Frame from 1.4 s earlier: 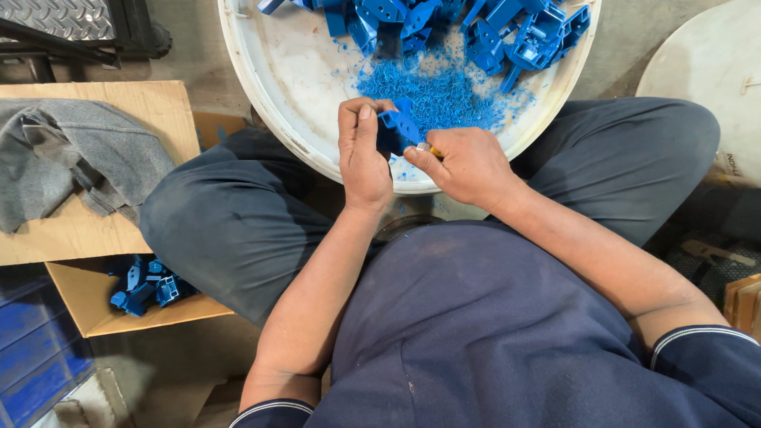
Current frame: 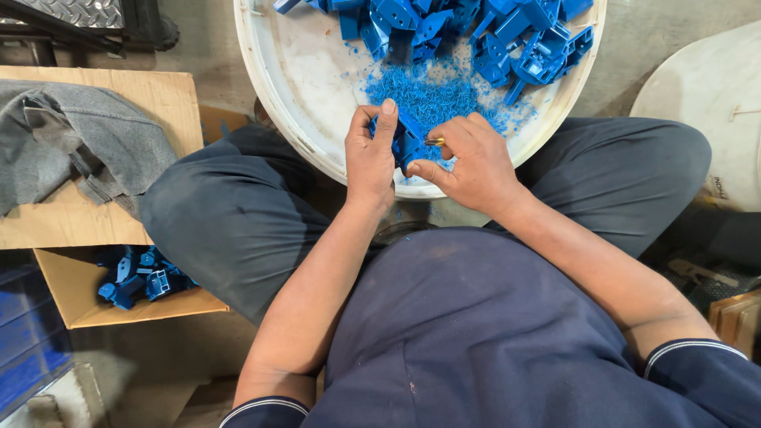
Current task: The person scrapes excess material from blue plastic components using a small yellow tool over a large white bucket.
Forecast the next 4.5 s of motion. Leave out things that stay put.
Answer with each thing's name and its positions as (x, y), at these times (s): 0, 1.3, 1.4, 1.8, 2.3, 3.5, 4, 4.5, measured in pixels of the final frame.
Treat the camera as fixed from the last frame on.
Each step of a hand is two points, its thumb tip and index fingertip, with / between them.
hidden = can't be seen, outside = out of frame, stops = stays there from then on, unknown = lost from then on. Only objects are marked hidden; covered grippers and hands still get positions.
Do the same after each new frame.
blue plastic component: (408, 143) (409, 143) (409, 143) (410, 142) (411, 144) (416, 157) (426, 155) (416, 140)
yellow utility knife: (439, 141) (438, 142) (438, 141) (438, 141) (438, 143) (465, 156) (459, 166) (460, 150)
left hand: (387, 105)/(391, 121) (390, 103)/(393, 123) (391, 103)/(392, 124) (391, 101)/(395, 125) (399, 102)/(398, 129) (416, 119)/(405, 140) (426, 115)/(419, 130) (402, 102)/(401, 116)
right hand: (408, 174)/(433, 143) (410, 169)/(435, 142) (410, 169)/(434, 142) (409, 169)/(434, 142) (412, 170)/(431, 137) (412, 191)/(454, 171) (415, 192)/(451, 163) (423, 174)/(443, 126)

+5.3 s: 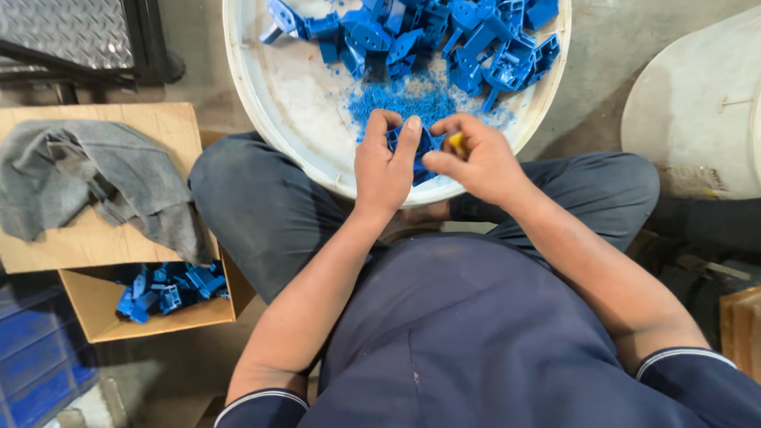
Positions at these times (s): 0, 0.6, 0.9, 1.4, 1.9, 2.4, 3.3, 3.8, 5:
blue plastic component: (420, 150) (425, 110) (420, 103) (381, 110) (398, 113) stops
yellow utility knife: (457, 143) (468, 160) (471, 174) (437, 151) (421, 149) (434, 140) (420, 144) (437, 140) (425, 141)
left hand: (416, 119)/(403, 127) (417, 106)/(413, 108) (425, 105)/(406, 102) (367, 82)/(367, 91) (384, 96)/(379, 103) (381, 91)/(375, 104) (387, 88)/(380, 104) (384, 88)/(377, 104) (385, 90)/(376, 110)
right hand: (430, 161)/(436, 139) (460, 129)/(445, 114) (464, 154)/(444, 140) (437, 153)/(417, 138) (421, 153)/(419, 166) (431, 154)/(424, 140) (420, 159)/(411, 139) (434, 153)/(427, 135) (425, 154)/(420, 143)

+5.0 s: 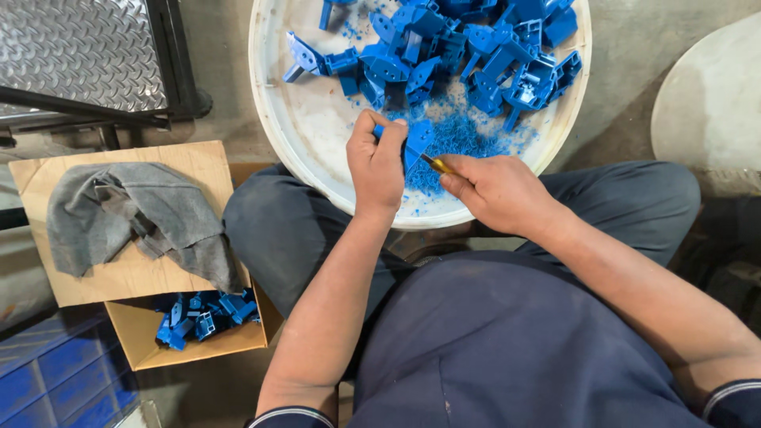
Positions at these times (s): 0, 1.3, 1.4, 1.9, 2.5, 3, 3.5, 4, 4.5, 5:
blue plastic component: (415, 140) (419, 159) (417, 161) (412, 159) (410, 149) (415, 161) stops
yellow utility knife: (442, 166) (444, 176) (438, 181) (448, 184) (450, 160) (437, 180) (443, 186) (438, 187) (439, 192) (451, 181)
left hand: (401, 121)/(393, 140) (405, 137)/(397, 149) (403, 136)/(396, 146) (400, 140)/(394, 143) (401, 122)/(398, 132) (405, 139)/(399, 147) stops
right hand: (443, 180)/(438, 169) (448, 189)/(439, 172) (444, 196)/(432, 176) (450, 198)/(438, 178) (453, 172)/(442, 166) (442, 192)/(441, 184) (448, 199)/(442, 188) (447, 201)/(438, 181) (445, 207)/(438, 188) (456, 195)/(451, 178)

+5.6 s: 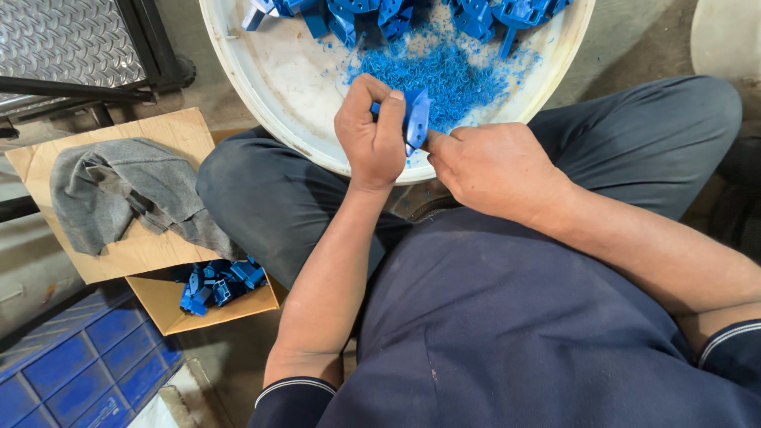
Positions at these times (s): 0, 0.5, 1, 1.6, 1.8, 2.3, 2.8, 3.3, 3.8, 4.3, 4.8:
blue plastic component: (414, 119) (389, 112) (392, 113) (386, 114) (385, 115) (408, 115) (378, 82) (388, 89) (382, 34) (420, 42) (400, 72)
yellow utility knife: (429, 149) (440, 136) (419, 142) (436, 136) (447, 116) (449, 118) (458, 119) (493, 122) (461, 24) (473, 2) (458, 55)
left hand: (392, 95)/(389, 109) (367, 90)/(363, 104) (371, 91)/(370, 101) (368, 90)/(363, 101) (366, 91)/(363, 104) (392, 107)/(398, 88) (406, 99)/(368, 56) (431, 125)/(386, 46) (429, 74)/(379, 3) (377, 34)/outside (439, 113)/(415, 46)
right hand: (433, 160)/(431, 143) (440, 149)/(442, 136) (424, 157)/(418, 134) (434, 150)/(447, 149) (438, 135)/(440, 128) (427, 107)/(431, 121) (448, 86)/(423, 93) (490, 89)/(460, 102) (468, 50)/(451, 62) (463, 22)/(457, 27) (467, 60)/(458, 45)

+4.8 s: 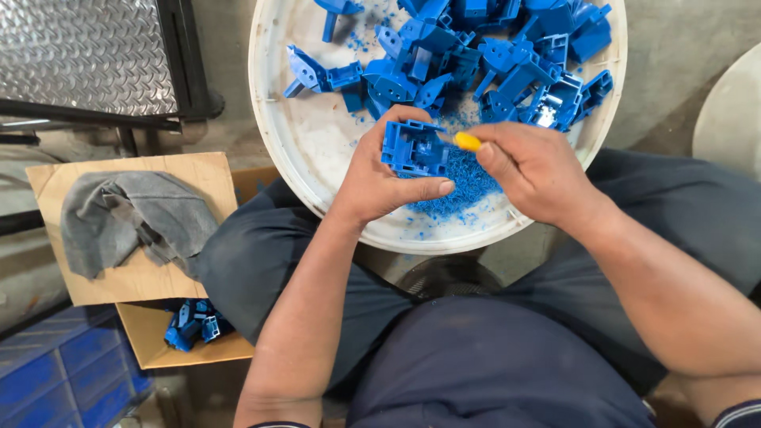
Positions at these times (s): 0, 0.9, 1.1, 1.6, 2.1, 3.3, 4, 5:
blue plastic component: (414, 150) (421, 169) (422, 169) (421, 157) (421, 162) (422, 156) stops
yellow utility knife: (468, 143) (443, 177) (443, 177) (444, 164) (442, 173) (445, 156) (453, 160) (452, 158)
left hand: (447, 191)/(429, 127) (440, 207)/(439, 152) (437, 206)/(440, 153) (451, 187)/(437, 141) (445, 202)/(442, 148) (465, 172)/(435, 135) (454, 184)/(434, 131) (455, 181)/(433, 136)
right hand: (477, 150)/(469, 133) (451, 190)/(455, 170) (451, 190)/(455, 170) (453, 176)/(455, 159) (451, 186)/(457, 166) (462, 167)/(455, 155) (461, 168)/(461, 156) (459, 168)/(462, 155)

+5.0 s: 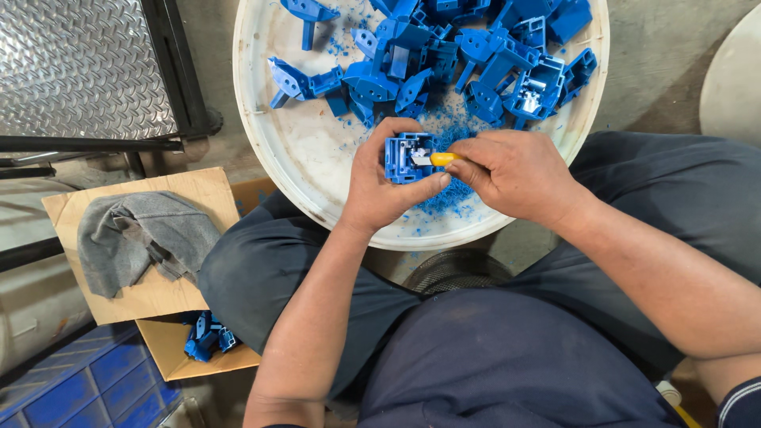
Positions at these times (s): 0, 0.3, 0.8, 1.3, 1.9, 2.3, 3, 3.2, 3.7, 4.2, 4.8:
left hand: (446, 181)/(422, 137) (442, 175)/(420, 133) (432, 171)/(419, 132) (432, 174)/(421, 137) (449, 174)/(422, 139) (454, 170)/(420, 132) (455, 173)/(422, 136) (454, 170)/(427, 138) (449, 167)/(417, 129) (450, 171)/(419, 131) (441, 176)/(426, 135)
right hand: (450, 168)/(452, 154) (451, 158)/(448, 154) (451, 157)/(455, 157) (448, 159)/(457, 160) (452, 164)/(440, 134) (449, 154)/(455, 160) (452, 165)/(450, 157) (448, 164)/(448, 164) (449, 155)/(447, 145) (457, 161)/(443, 141) (447, 165)/(451, 162)

